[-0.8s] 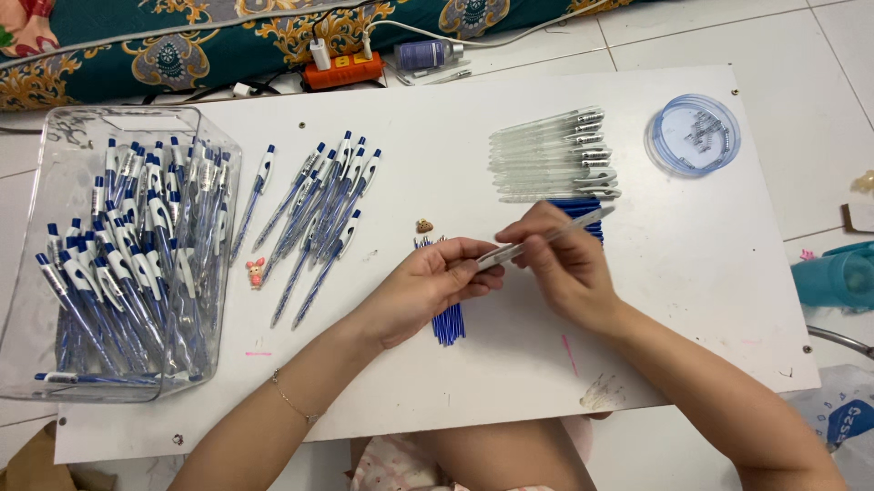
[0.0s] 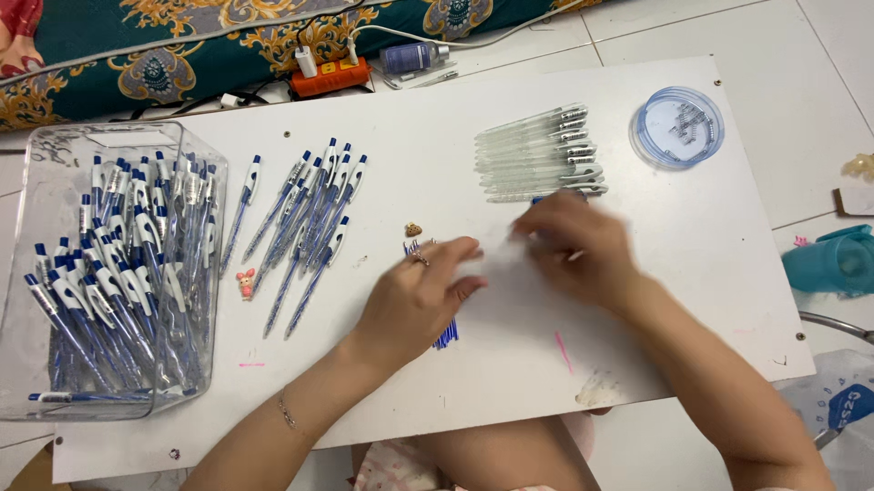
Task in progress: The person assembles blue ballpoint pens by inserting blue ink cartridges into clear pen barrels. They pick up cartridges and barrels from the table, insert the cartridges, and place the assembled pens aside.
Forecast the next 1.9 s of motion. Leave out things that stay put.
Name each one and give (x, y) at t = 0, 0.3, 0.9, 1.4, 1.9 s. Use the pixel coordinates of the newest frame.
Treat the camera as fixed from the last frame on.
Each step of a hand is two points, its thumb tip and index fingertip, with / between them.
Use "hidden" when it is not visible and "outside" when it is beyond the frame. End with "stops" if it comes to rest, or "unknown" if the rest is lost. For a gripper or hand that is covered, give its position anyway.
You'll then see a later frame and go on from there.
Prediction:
clear pen barrel: (549, 229) (705, 104) (576, 160) (536, 160) hidden
left hand: (483, 275)/(477, 243) (486, 320)/(480, 236) (477, 349)/(475, 250) (347, 225)/(321, 209) (350, 219)/(322, 212)
right hand: (527, 231)/(522, 228) (697, 112)/(699, 113) (569, 154)/(563, 149) (545, 161)/(540, 161) (667, 162)/(658, 146)

